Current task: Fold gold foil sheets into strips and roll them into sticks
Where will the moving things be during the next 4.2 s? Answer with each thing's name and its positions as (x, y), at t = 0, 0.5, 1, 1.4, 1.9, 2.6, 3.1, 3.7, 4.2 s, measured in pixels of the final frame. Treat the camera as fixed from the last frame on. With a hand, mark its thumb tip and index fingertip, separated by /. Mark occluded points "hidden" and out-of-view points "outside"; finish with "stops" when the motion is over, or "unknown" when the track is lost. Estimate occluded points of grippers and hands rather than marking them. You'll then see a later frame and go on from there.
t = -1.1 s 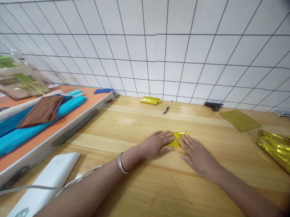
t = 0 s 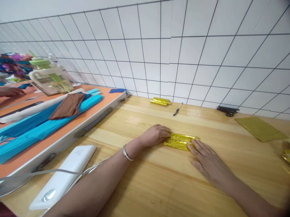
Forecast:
left hand: (168, 137)/(172, 138) (170, 137)/(173, 137) (174, 143)/(176, 142) (185, 156)/(182, 140) (186, 159)/(183, 140) (183, 161)/(186, 142) (185, 162)/(183, 142) (175, 153)/(175, 139) (182, 153)/(182, 138)
right hand: (193, 162)/(189, 145) (194, 163)/(188, 147) (194, 162)/(188, 147) (194, 162)/(188, 147) (193, 163)/(188, 147) (170, 145)/(172, 134) (186, 150)/(190, 138) (180, 152)/(182, 138) (180, 152)/(183, 138)

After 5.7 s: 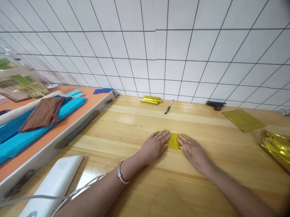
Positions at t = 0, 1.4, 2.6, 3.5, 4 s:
folded gold foil sheet: (174, 141) (171, 142) (183, 153) (185, 144) (185, 141)
left hand: (167, 145)/(172, 135) (170, 156)/(172, 137) (192, 194)/(188, 164) (198, 192)/(195, 158) (199, 193)/(195, 158)
right hand: (182, 147)/(177, 139) (171, 153)/(171, 135) (177, 137)/(175, 128) (176, 124)/(175, 114) (180, 118)/(178, 114)

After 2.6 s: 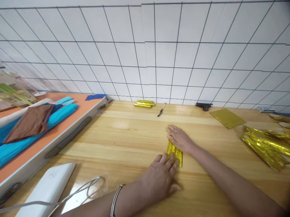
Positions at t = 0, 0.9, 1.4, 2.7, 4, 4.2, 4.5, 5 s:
folded gold foil sheet: (175, 151) (176, 143) stops
left hand: (182, 187)/(179, 161) (188, 184)/(185, 155) (188, 185)/(185, 154) (172, 147)/(175, 133) (172, 152)/(176, 134) (173, 156)/(176, 134) unknown
right hand: (169, 137)/(167, 129) (168, 125)/(167, 116) (172, 119)/(170, 115) (178, 146)/(176, 136) (179, 148)/(173, 141) (179, 148)/(173, 141) (178, 149)/(173, 141) (177, 155)/(172, 143)

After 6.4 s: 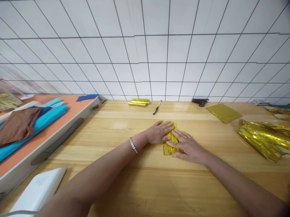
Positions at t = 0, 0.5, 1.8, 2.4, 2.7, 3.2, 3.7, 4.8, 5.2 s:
folded gold foil sheet: (171, 139) (171, 139) (171, 139) (171, 140) (166, 139) (165, 139) stops
left hand: (170, 139)/(176, 127) (170, 144)/(176, 127) (170, 149)/(173, 132) (172, 157)/(175, 137) (169, 158)/(174, 147) (163, 160)/(167, 154) (160, 160)/(165, 155) (163, 159)/(165, 156) (163, 153)/(164, 154)
right hand: (175, 156)/(168, 142) (176, 156)/(168, 145) (177, 158)/(169, 151) (183, 153)/(175, 143) (184, 156)/(173, 151) (182, 155)/(173, 154) (182, 156)/(173, 150) (177, 154)/(171, 153) (174, 151)/(171, 152)

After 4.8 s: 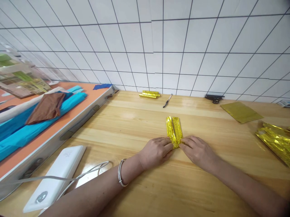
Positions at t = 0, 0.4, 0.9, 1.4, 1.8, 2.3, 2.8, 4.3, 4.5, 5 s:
left hand: (172, 150)/(174, 148) (172, 146)/(173, 146) (172, 142)/(171, 145) (174, 147)/(173, 144) (173, 144)/(172, 145) (171, 143)/(171, 145) (171, 143)/(172, 142) (175, 155)/(175, 153) (174, 155)/(175, 153) (173, 156)/(174, 156)
right hand: (186, 148)/(179, 146) (183, 145)/(180, 145) (181, 147)/(180, 144) (180, 144)/(179, 144) (181, 143)/(183, 146) (181, 143)/(182, 145) (181, 143)/(182, 145) (186, 143)/(185, 143) (184, 142)/(185, 144) (185, 143)/(187, 146)

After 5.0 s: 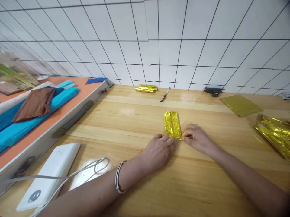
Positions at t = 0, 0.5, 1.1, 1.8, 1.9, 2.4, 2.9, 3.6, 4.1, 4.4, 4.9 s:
left hand: (171, 151)/(171, 151) (173, 151)/(177, 146) (173, 150)/(178, 144) (174, 161)/(177, 144) (174, 160)/(178, 144) (168, 166)/(173, 147) (164, 147)/(167, 139) (167, 137)/(166, 138) (166, 138)/(165, 140) (166, 139)/(164, 137) (168, 148)/(170, 146)
right hand: (183, 137)/(185, 140) (185, 138)/(186, 139) (190, 149)/(183, 141) (188, 149)/(182, 141) (188, 149)/(181, 140) (185, 151)/(178, 141) stops

